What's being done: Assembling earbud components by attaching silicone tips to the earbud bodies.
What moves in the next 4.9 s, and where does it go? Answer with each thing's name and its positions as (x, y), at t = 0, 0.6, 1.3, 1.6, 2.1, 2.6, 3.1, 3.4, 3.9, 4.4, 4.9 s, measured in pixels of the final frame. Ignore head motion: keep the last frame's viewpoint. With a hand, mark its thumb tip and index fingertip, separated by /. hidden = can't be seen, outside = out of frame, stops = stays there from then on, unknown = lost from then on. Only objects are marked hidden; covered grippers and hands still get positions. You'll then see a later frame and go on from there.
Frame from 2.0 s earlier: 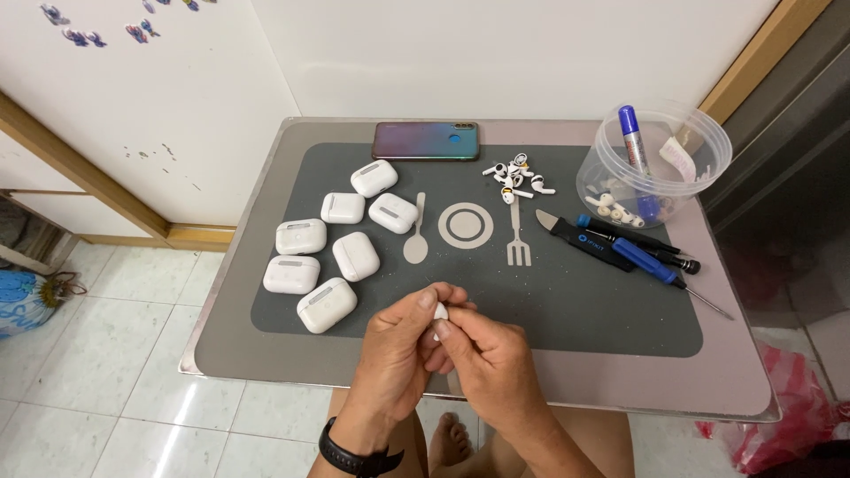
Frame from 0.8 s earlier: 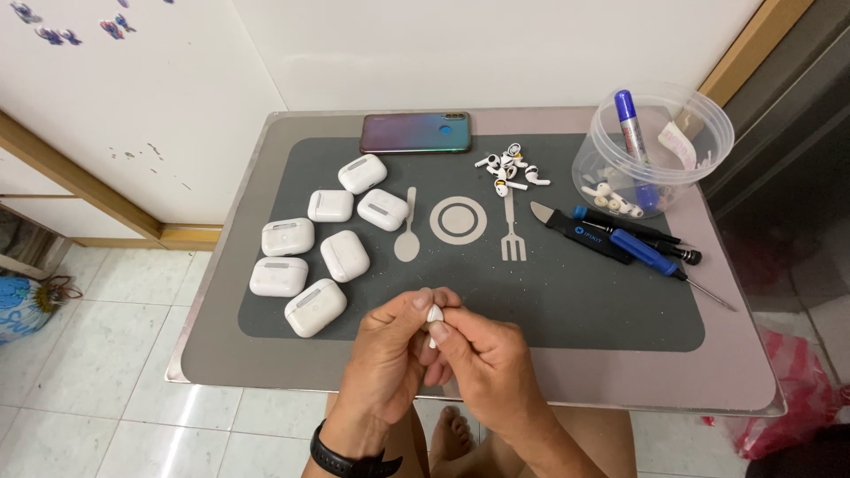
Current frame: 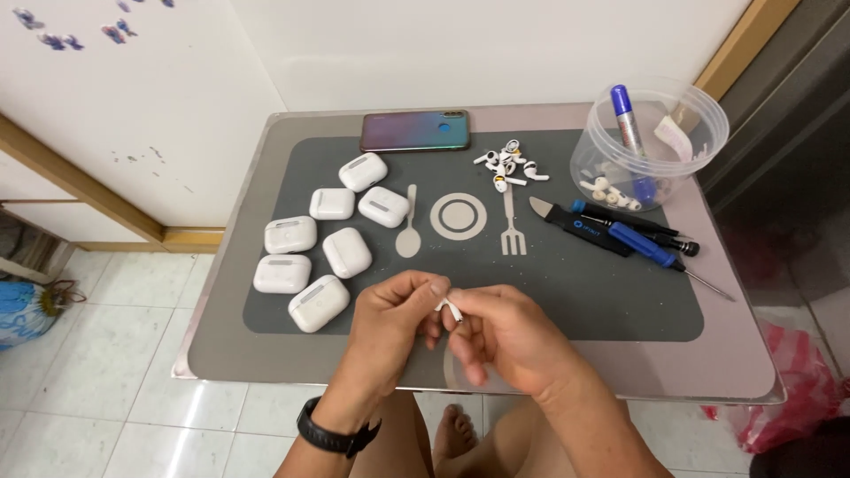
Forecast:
white earbud: (449, 305) (457, 288) (463, 300) (464, 306) (466, 307) (463, 315) stops
left hand: (445, 283)/(449, 302) (434, 261)/(448, 290) (449, 310)/(462, 315) (452, 325)/(465, 306) (460, 327)/(461, 303) (457, 333)/(457, 297) (466, 333)/(468, 312) (462, 335)/(464, 307) (459, 334)/(462, 308) (458, 336)/(464, 305) (457, 335)/(466, 301)
right hand: (450, 296)/(450, 332) (466, 293)/(451, 299) (469, 302)/(456, 315) (472, 308)/(459, 309) (472, 304)/(456, 312) (477, 309)/(468, 318) (478, 311)/(473, 325) (479, 313)/(471, 329) (478, 322)/(469, 316) (473, 327)/(469, 325) (473, 322)/(466, 332)

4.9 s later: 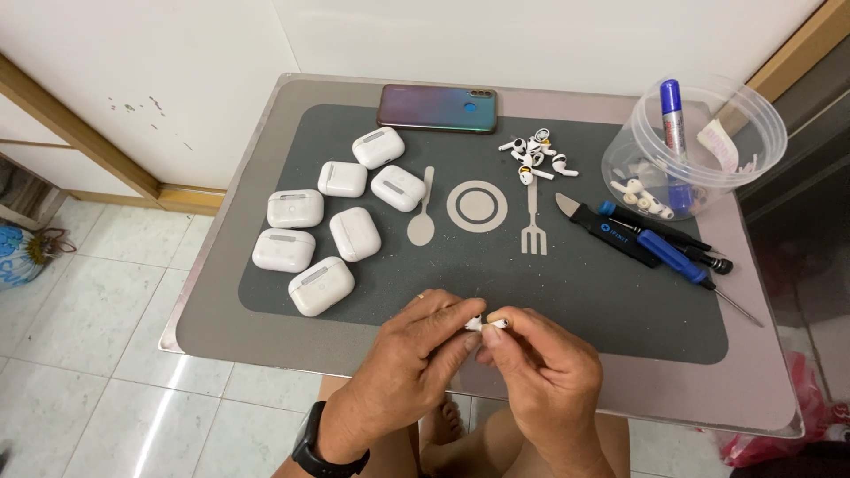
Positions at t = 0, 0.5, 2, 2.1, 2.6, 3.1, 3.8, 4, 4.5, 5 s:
white earbud: (479, 324) (491, 319) (492, 326) (492, 325) (483, 337) (454, 329) (458, 317) (459, 316) (465, 316) (468, 321)
left hand: (469, 337)/(483, 302) (473, 325)/(484, 303) (484, 317)/(494, 325) (480, 319)/(497, 319) (479, 348)/(491, 340) (454, 338)/(459, 331) (449, 330)/(466, 293) (451, 332)/(471, 294) (463, 331)/(470, 310) (452, 332)/(470, 301)
right hand: (489, 326)/(480, 336) (503, 319)/(489, 319) (507, 320)/(491, 323) (506, 322)/(490, 326) (497, 342)/(486, 336) (473, 327)/(455, 323) (463, 337)/(448, 341) (471, 330)/(450, 314) (476, 335)/(456, 312) (476, 335)/(461, 322)

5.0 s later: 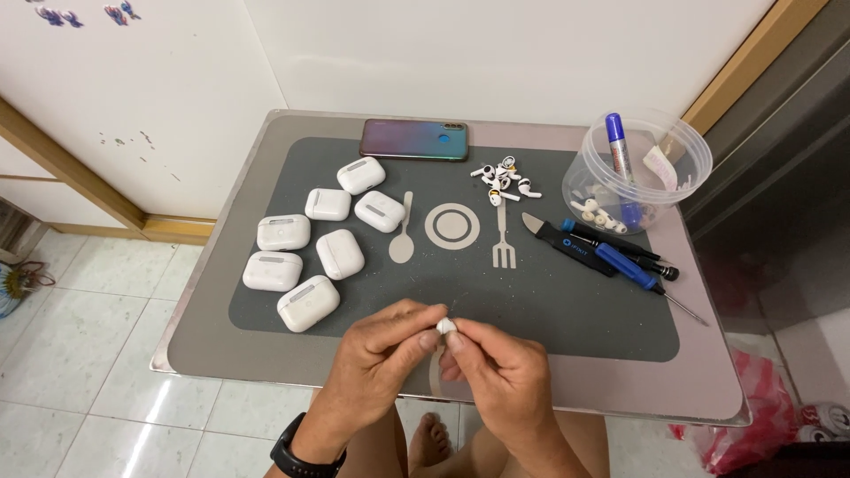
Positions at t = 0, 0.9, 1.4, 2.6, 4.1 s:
left hand: (432, 337)/(447, 308) (426, 330)/(439, 309) (426, 327)/(442, 307) (429, 334)/(441, 317) (415, 329)/(444, 306)
right hand: (453, 339)/(441, 329) (439, 325)/(433, 363) (441, 319)/(434, 358) (443, 324)/(435, 366) (461, 325)/(443, 347)

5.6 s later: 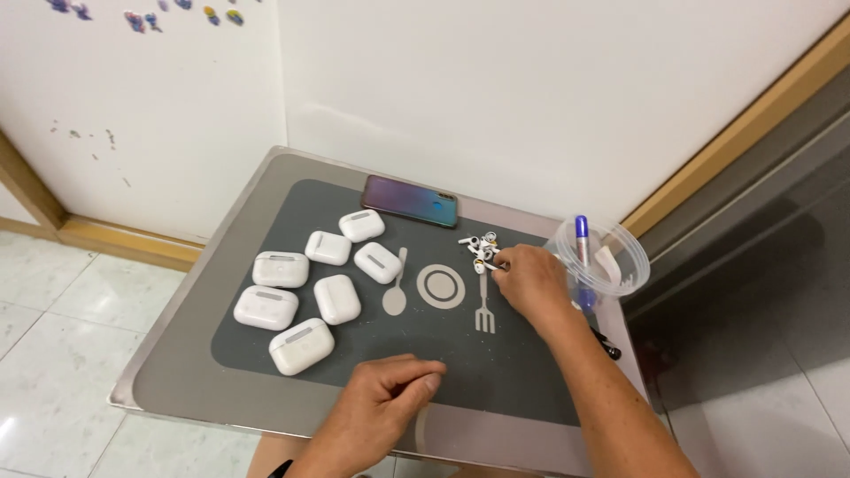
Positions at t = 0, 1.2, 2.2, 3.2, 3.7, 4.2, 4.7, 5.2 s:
white earbud with yellow inner ring: (483, 266) (431, 370) (442, 371) (443, 385) (442, 385) (443, 390) (432, 398) (431, 378)
left hand: (436, 379)/(451, 378) (438, 382)/(429, 350) (432, 379)/(441, 365) (438, 393)/(447, 378) (433, 392)/(445, 372) (430, 394)/(444, 375) (422, 399)/(426, 384) (420, 391)/(428, 363)
right hand: (501, 270)/(496, 269) (438, 381)/(436, 356) (443, 381)/(437, 353) (442, 388)/(431, 368) (442, 388)/(436, 378) (441, 393)/(436, 388) (439, 397)/(427, 399) (434, 380)/(424, 377)

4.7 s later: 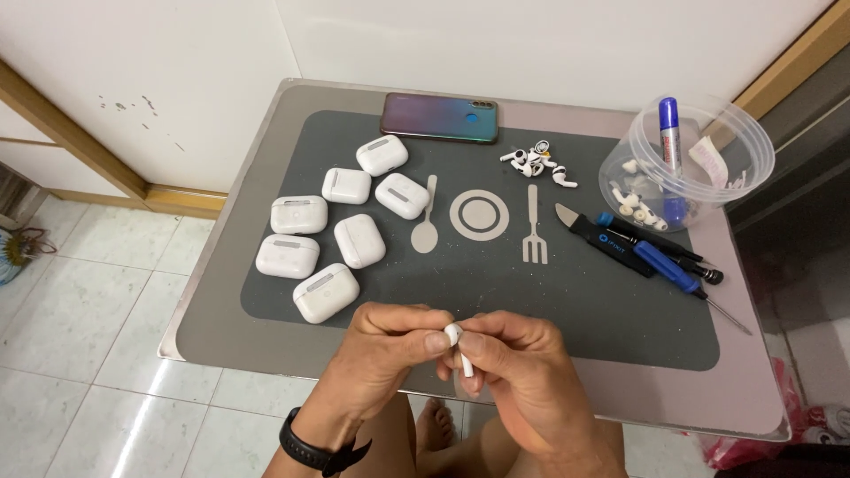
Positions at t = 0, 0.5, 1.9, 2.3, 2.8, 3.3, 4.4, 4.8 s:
white earbud with yellow inner ring: (456, 340) (453, 318) (452, 306) (458, 303) (452, 303) (465, 321) (722, 131) (700, 154)
left hand: (448, 340)/(451, 324) (445, 332)/(451, 301) (442, 311)/(449, 292) (442, 317)/(458, 292) (447, 319)/(450, 291) (449, 317)/(467, 312) (463, 326)/(473, 322) (473, 330)/(484, 324)
right hand: (466, 338)/(452, 341) (463, 319)/(451, 316) (461, 307)/(449, 306) (469, 295)/(458, 300) (462, 328)/(460, 294) (476, 336)/(455, 333) (760, 144)/(725, 138) (577, 185)/(572, 171)

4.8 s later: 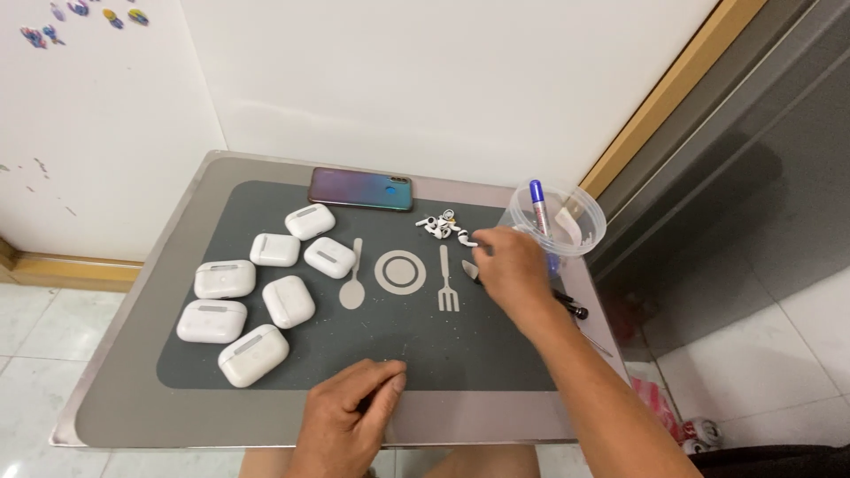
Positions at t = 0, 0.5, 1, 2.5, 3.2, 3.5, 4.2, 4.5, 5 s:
white earbud with yellow inner ring: (557, 225) (545, 242) (534, 258) stops
white earbud with dark seam: (465, 238) (465, 236) (395, 375) stops
left hand: (399, 379)/(409, 372) (387, 370)/(399, 370) (395, 392)/(397, 358) stops
right hand: (478, 249)/(474, 237) (465, 241)/(472, 258) (408, 375)/(392, 392) (408, 378)/(392, 366) (406, 383)/(393, 370) (406, 384)/(393, 371) (404, 387)/(395, 374) (405, 388)/(398, 377) (405, 378)/(394, 377)

